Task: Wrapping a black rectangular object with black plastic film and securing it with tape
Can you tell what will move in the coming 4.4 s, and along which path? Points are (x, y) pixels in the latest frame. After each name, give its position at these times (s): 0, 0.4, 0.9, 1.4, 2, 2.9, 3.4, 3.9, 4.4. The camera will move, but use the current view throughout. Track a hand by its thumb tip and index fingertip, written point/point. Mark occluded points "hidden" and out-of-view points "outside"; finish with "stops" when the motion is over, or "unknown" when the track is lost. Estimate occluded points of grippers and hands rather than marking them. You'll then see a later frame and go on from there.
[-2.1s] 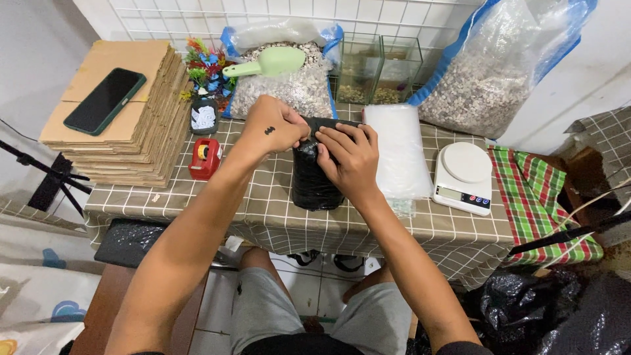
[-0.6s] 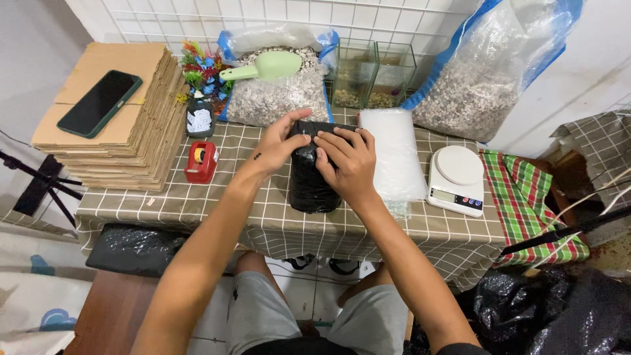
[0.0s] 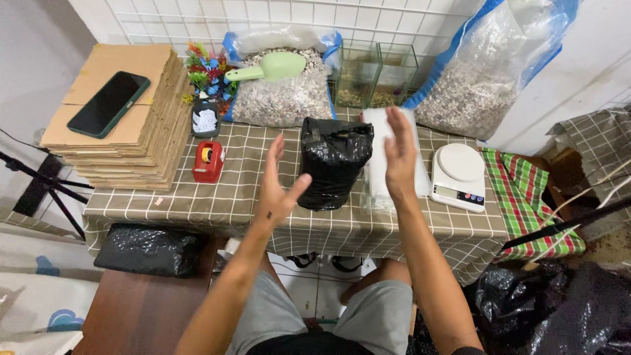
box wrapped in black plastic: (332, 163) (330, 150) (318, 157) (312, 157) (316, 160) (323, 159) (318, 158) (314, 157) (313, 157)
left hand: (310, 177)/(279, 137) (306, 158)/(306, 141) (320, 175)/(318, 159) (332, 175)/(334, 162) (320, 184)/(335, 138) (331, 172)/(337, 150) (216, 132)/(205, 121) (207, 159)/(205, 167) (204, 159)/(197, 161)
right hand: (388, 136)/(395, 108) (319, 175)/(377, 125) (329, 168)/(348, 134) (343, 159)/(338, 153) (316, 175)/(336, 164) (328, 172)/(344, 149) (327, 171)/(343, 150) (327, 170)/(343, 149) (331, 168)/(347, 147)

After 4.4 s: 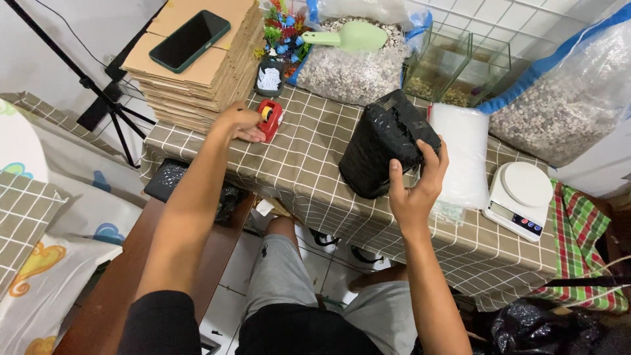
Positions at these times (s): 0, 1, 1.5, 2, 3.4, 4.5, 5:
box wrapped in black plastic: (385, 143) (390, 144) (395, 156) (399, 158) (389, 162) (392, 147) (394, 145)
left hand: (263, 119)/(254, 120) (290, 134)/(295, 129) (415, 133)/(422, 112) (410, 131)/(417, 117) (412, 139)/(404, 133) (403, 128)/(366, 87) (416, 141)/(372, 86)

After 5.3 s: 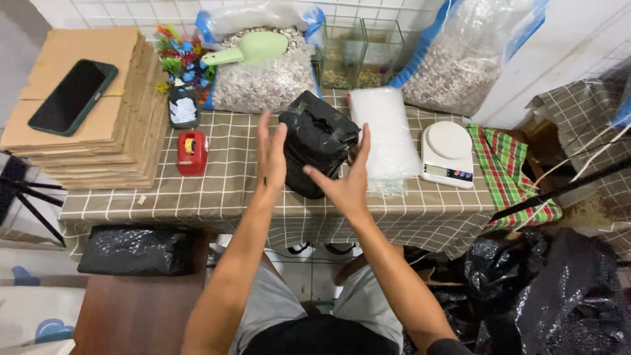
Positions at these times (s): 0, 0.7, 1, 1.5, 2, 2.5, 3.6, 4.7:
box wrapped in black plastic: (315, 143) (319, 145) (314, 146) (315, 141) (315, 158) (313, 162) (313, 150) (317, 150)
left hand: (284, 125)/(267, 108) (284, 160)/(264, 136) (291, 169)/(266, 138) (310, 197)/(294, 162) (295, 191)/(283, 155) (295, 180)/(278, 159) (297, 125)/(280, 115) (325, 160)/(281, 98)
right hand: (301, 169)/(372, 122) (353, 150)/(357, 104) (331, 148)/(352, 87) (316, 166)/(326, 138) (341, 110)/(340, 132) (338, 150)/(337, 161) (338, 116)/(338, 117) (334, 150)/(345, 96)

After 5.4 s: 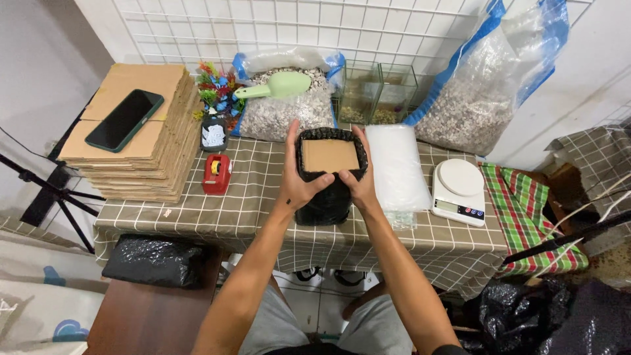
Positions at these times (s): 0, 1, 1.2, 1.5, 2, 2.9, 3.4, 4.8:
box wrapped in black plastic: (327, 173) (322, 163) (322, 163) (317, 159) (321, 184) stops
large black bubble wrap sheet: (580, 319) (580, 319) (580, 319) (580, 319) (580, 319) (580, 319) (580, 319) outside
left hand: (342, 180)/(300, 120) (257, 171)/(260, 140) (252, 181)/(250, 156) (288, 182)/(288, 170) (353, 246)/(352, 247) (429, 315)/(424, 313) (421, 308)/(418, 306) outside
right hand: (339, 174)/(356, 127) (388, 171)/(372, 149) (395, 203)/(380, 182) (344, 201)/(341, 183) (415, 261)/(384, 256) outside outside outside

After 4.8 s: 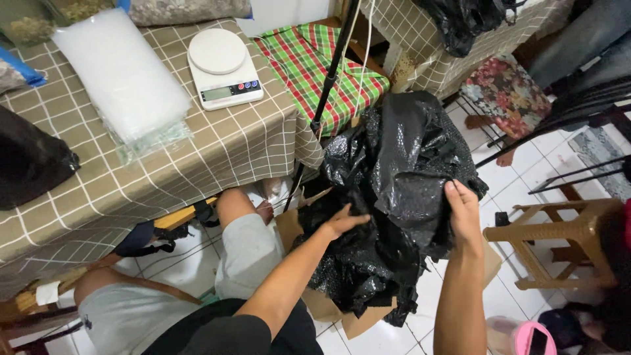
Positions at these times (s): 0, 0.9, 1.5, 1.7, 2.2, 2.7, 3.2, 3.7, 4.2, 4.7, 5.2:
box wrapped in black plastic: (30, 158) (30, 158) (30, 158) (30, 158) (30, 158) (30, 158) (30, 158) (30, 158) (30, 158) (11, 142) outside
small black plastic sheet: (363, 215) (103, 201) outside outside outside outside outside outside outside outside outside
large black bubble wrap sheet: (414, 163) (153, 174) stops
left hand: (368, 212)/(350, 201) (13, 238)/(14, 227) outside outside outside outside outside outside outside outside outside
right hand: (447, 182)/(440, 181) (149, 161)/(142, 159) outside outside outside outside (28, 62)/(36, 83) (0, 64)/(4, 88) outside outside outside

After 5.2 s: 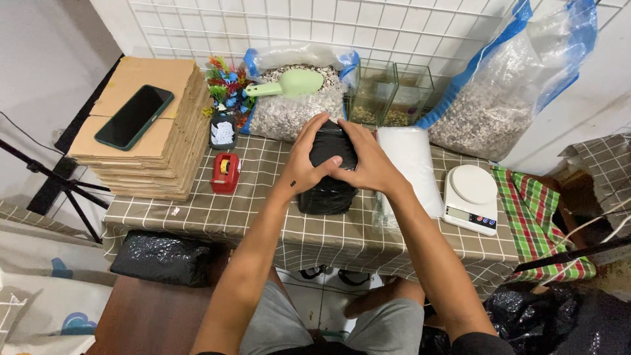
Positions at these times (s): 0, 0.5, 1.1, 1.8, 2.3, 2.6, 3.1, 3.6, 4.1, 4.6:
box wrapped in black plastic: (328, 179) (327, 180) (328, 185) (307, 164) (304, 205) stops
small black plastic sheet: (332, 148) (331, 152) (338, 150) (407, 97) (353, 161) (326, 151) (314, 128) (312, 122) (321, 139) (316, 147)
left hand: (342, 159)/(328, 114) (335, 157)/(330, 124) (304, 153)/(283, 111) (337, 183)/(286, 169) (285, 176)/(268, 154) (274, 113)/(287, 130) (253, 89)/(258, 118) (257, 96)/(240, 118) (269, 110)/(268, 133) (288, 136)/(299, 143)
right hand: (331, 171)/(337, 122) (327, 174)/(337, 129) (346, 128)/(346, 116) (435, 72)/(424, 72) (353, 130)/(336, 129) (315, 119)/(303, 108) (375, 98)/(371, 97) (371, 86)/(367, 92) (373, 116)/(369, 116) (345, 143)/(335, 150)

